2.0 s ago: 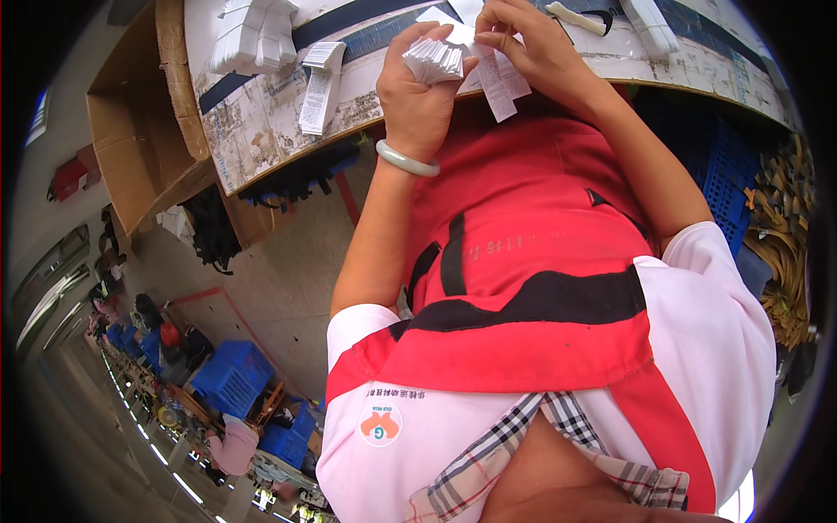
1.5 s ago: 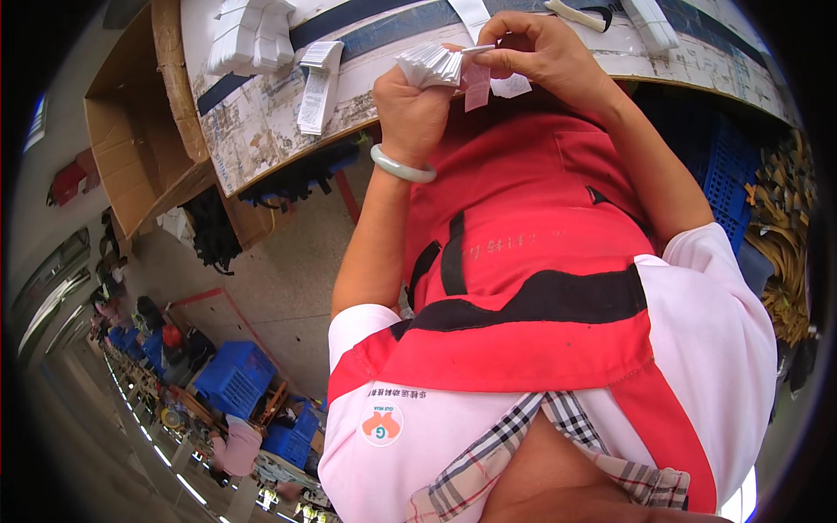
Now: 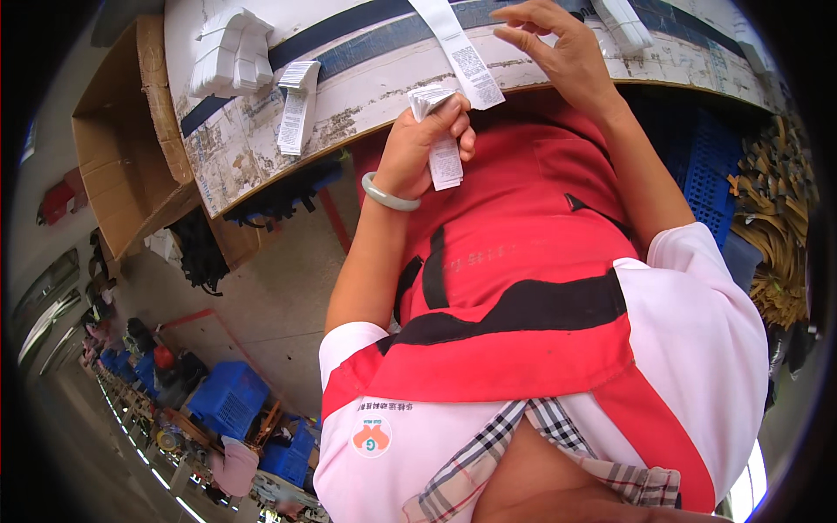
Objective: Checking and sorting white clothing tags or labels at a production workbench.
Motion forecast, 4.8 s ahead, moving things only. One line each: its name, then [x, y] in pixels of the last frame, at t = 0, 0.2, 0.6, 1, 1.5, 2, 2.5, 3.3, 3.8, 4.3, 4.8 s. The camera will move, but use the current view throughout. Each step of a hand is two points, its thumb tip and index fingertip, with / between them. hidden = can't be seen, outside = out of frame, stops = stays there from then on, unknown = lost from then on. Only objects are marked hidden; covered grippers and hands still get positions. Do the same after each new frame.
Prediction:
bundle of folded white labels: [434, 115] [434, 113] [428, 109] [407, 83] [405, 83] [406, 89] [423, 108] [401, 90] [401, 95] [422, 114] [401, 84]
white printed label: [458, 47] [458, 47] [460, 50] [450, 90] [447, 79] [448, 93] [445, 124] hidden hidden hidden hidden
white printed label: hidden hidden hidden hidden hidden hidden hidden [444, 94] [449, 104] [435, 136] hidden
left hand: [455, 100]/[468, 108] [451, 93]/[465, 102] [450, 93]/[463, 101] [429, 80]/[427, 62] [434, 85]/[432, 66] [431, 96]/[434, 74] [442, 84]/[457, 90] [424, 93]/[425, 76] [431, 92]/[428, 77] [436, 87]/[455, 89] [441, 77]/[427, 61]
right hand: [505, 38]/[501, 22] [545, 15]/[553, 8] [464, 32]/[463, 19] [461, 53]/[453, 42] [461, 67]/[452, 59] [459, 74]/[453, 64] [448, 91]/[446, 91] [454, 66]/[450, 63] [451, 80]/[446, 77] [443, 81]/[441, 81] [460, 40]/[465, 36]

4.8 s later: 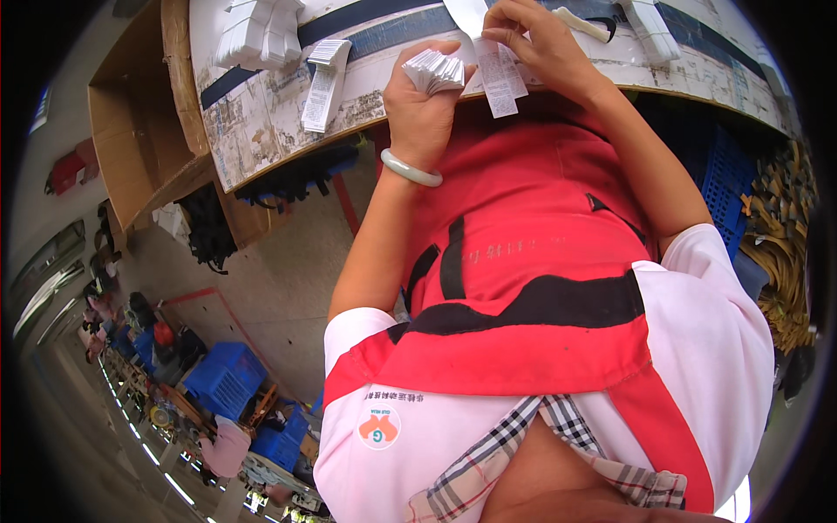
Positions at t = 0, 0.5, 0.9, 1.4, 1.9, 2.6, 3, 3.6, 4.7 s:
bundle of folded white labels: [433, 71] [433, 68] [436, 70] [454, 92] [427, 69] [431, 66] [439, 67] [455, 122] [458, 132]
white printed label: [493, 73] [478, 78] [477, 84] [461, 121] hidden hidden hidden hidden hidden
white printed label: hidden hidden hidden hidden [493, 72] [481, 77] [487, 83] [475, 138] [469, 160]
left hand: [473, 67]/[460, 50] [458, 80]/[461, 60] [462, 77]/[465, 64] [470, 73]/[485, 69] [456, 75]/[455, 54] [463, 75]/[460, 55] [468, 73]/[469, 63] [425, 83]/[490, 102] [485, 122]/[491, 112]
right hand: [493, 33]/[499, 30] [486, 58]/[481, 50] [485, 62]/[482, 60] [484, 37]/[483, 30] [491, 31]/[497, 27] [486, 52]/[483, 41] [491, 58]/[487, 51] [482, 92]/[479, 88] [477, 104]/[476, 101]

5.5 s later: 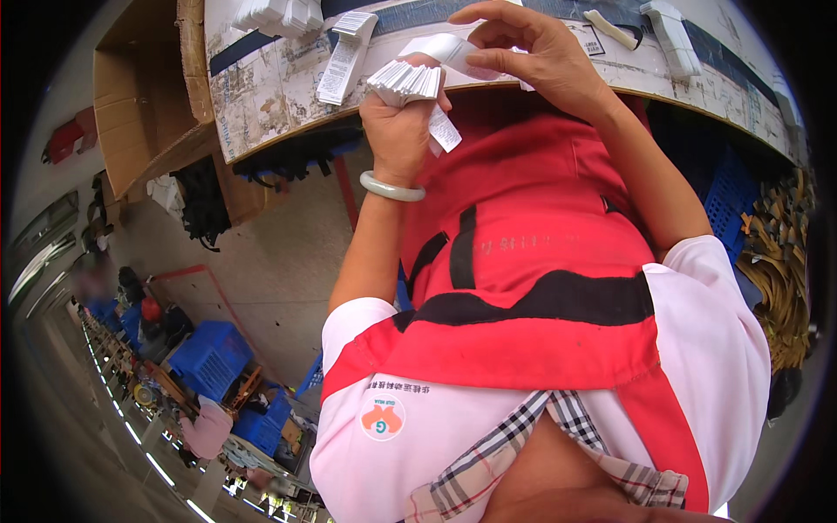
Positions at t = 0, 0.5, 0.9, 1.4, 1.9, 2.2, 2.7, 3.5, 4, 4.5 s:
bundle of folded white labels: [405, 82] [438, 82] [430, 90] [446, 93] [451, 96] [453, 98] [452, 99] [445, 94] [475, 133] [485, 157]
white printed label: [451, 52] [481, 84] [484, 78] [492, 112] [496, 104] [497, 103] [495, 104] [515, 132] [488, 152] [488, 163]
left hand: [444, 82]/[441, 63] [461, 97]/[473, 89] [447, 84]/[450, 53] [471, 98]/[476, 76] [469, 97]/[478, 81] [473, 99]/[481, 83] [477, 101]/[479, 86] [477, 95]/[482, 88] [473, 101]/[504, 111] [441, 106]/[507, 129]
right hand: [475, 57]/[456, 28] [488, 75]/[476, 55] [500, 80]/[500, 71] [498, 93]/[493, 81] [503, 92]/[497, 83] [505, 90]/[502, 84] [504, 94]/[500, 90] [525, 127]/[526, 126] [492, 102]/[485, 98] [498, 123]/[494, 115]

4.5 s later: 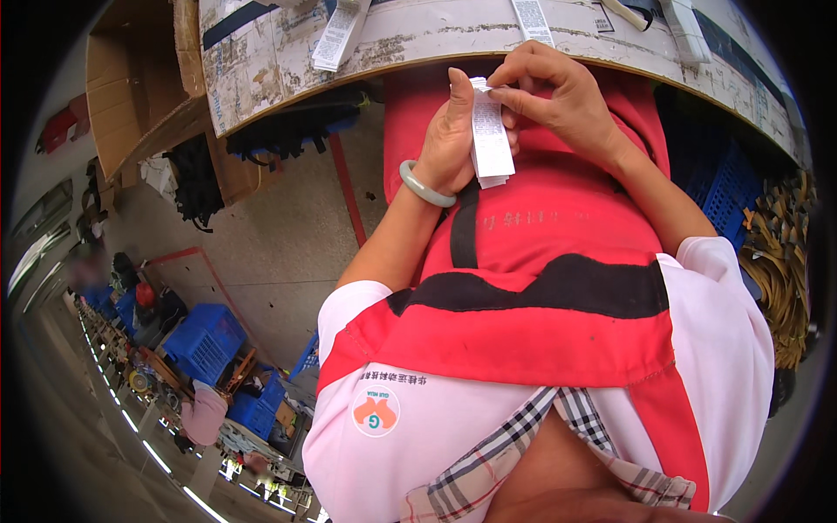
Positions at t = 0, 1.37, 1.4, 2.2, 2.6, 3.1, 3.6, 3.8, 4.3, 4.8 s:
bundle of folded white labels: [488, 127] [518, 113] [516, 114] [484, 64] outside outside [469, 23] stops
white printed label: [531, 21] [531, 21] [531, 21] [531, 21] [531, 21] [535, 0] [520, 39] [517, 35] [529, 67] hidden
left hand: [442, 72]/[511, 100] [545, 130]/[549, 134] [545, 131]/[549, 135] [518, 70]/[522, 73] outside outside [493, 37]/[499, 20] [500, 31]/[499, 19] [500, 20]/[510, 36] [506, 38]/[503, 30]
right hand: [502, 93]/[498, 84] [525, 89]/[519, 97] [523, 89]/[517, 98] [614, 9]/outside outside outside [529, 19]/[521, 11] [528, 23]/[521, 16] [529, 42]/[521, 46] outside

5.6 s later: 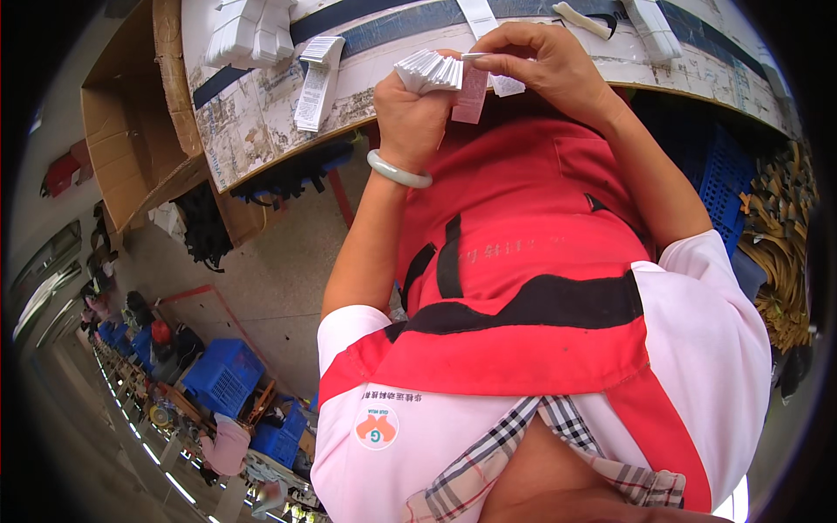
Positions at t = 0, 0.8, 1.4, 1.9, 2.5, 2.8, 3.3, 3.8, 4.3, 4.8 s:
bundle of folded white labels: [429, 72] [430, 82] [432, 77] [428, 69] [430, 72] [451, 103] [414, 65] [423, 70] [437, 101] [425, 70]
white printed label: [471, 88] [488, 123] hidden hidden hidden hidden hidden hidden hidden hidden
white printed label: hidden hidden [490, 47] [471, 85] [481, 100] [459, 129] hidden hidden hidden hidden
white printed label: hidden hidden hidden hidden hidden hidden [475, 75] [465, 77] [468, 122] hidden
left hand: [454, 82]/[458, 62] [466, 75]/[473, 80] [469, 77]/[467, 70] [462, 74]/[458, 61] [464, 72]/[467, 74] [469, 77]/[483, 81] [447, 65]/[442, 44] [459, 71]/[456, 56] [460, 77]/[474, 84] [464, 70]/[464, 62]
right hand: [483, 64]/[476, 56] [495, 86]/[492, 89] [488, 23]/[488, 17] [485, 56]/[477, 47] [485, 74]/[485, 74] [475, 67]/[469, 65] [477, 39]/[480, 36] [480, 59]/[473, 51] [473, 81]/[472, 85] [484, 18]/[487, 15]

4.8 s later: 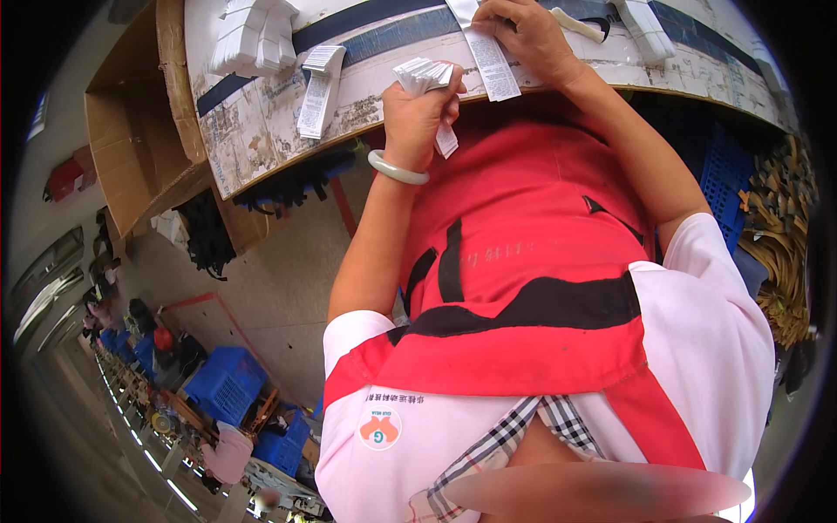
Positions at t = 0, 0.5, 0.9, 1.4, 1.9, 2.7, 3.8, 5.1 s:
bundle of folded white labels: [424, 77] [421, 73] [423, 74] [443, 99] [417, 68] [428, 70] [442, 101] [429, 78]
white printed label: [487, 52] [461, 88] [463, 92] [468, 130] hidden hidden hidden hidden
white printed label: hidden hidden hidden hidden [484, 55] [469, 80] [454, 137] hidden
white printed label: hidden hidden hidden hidden hidden hidden [485, 60] [479, 99]
left hand: [462, 76]/[461, 69] [446, 81]/[448, 63] [453, 76]/[453, 64] [463, 79]/[476, 78] [446, 71]/[452, 61] [446, 83]/[454, 61] [468, 79]/[477, 78] [451, 82]/[457, 63]
right hand: [480, 25]/[482, 21] [478, 59]/[479, 59] [475, 62]/[472, 60] [473, 44]/[473, 42] [482, 34]/[485, 28] [483, 52]/[483, 43] [476, 34]/[478, 29] [481, 65]/[475, 63]

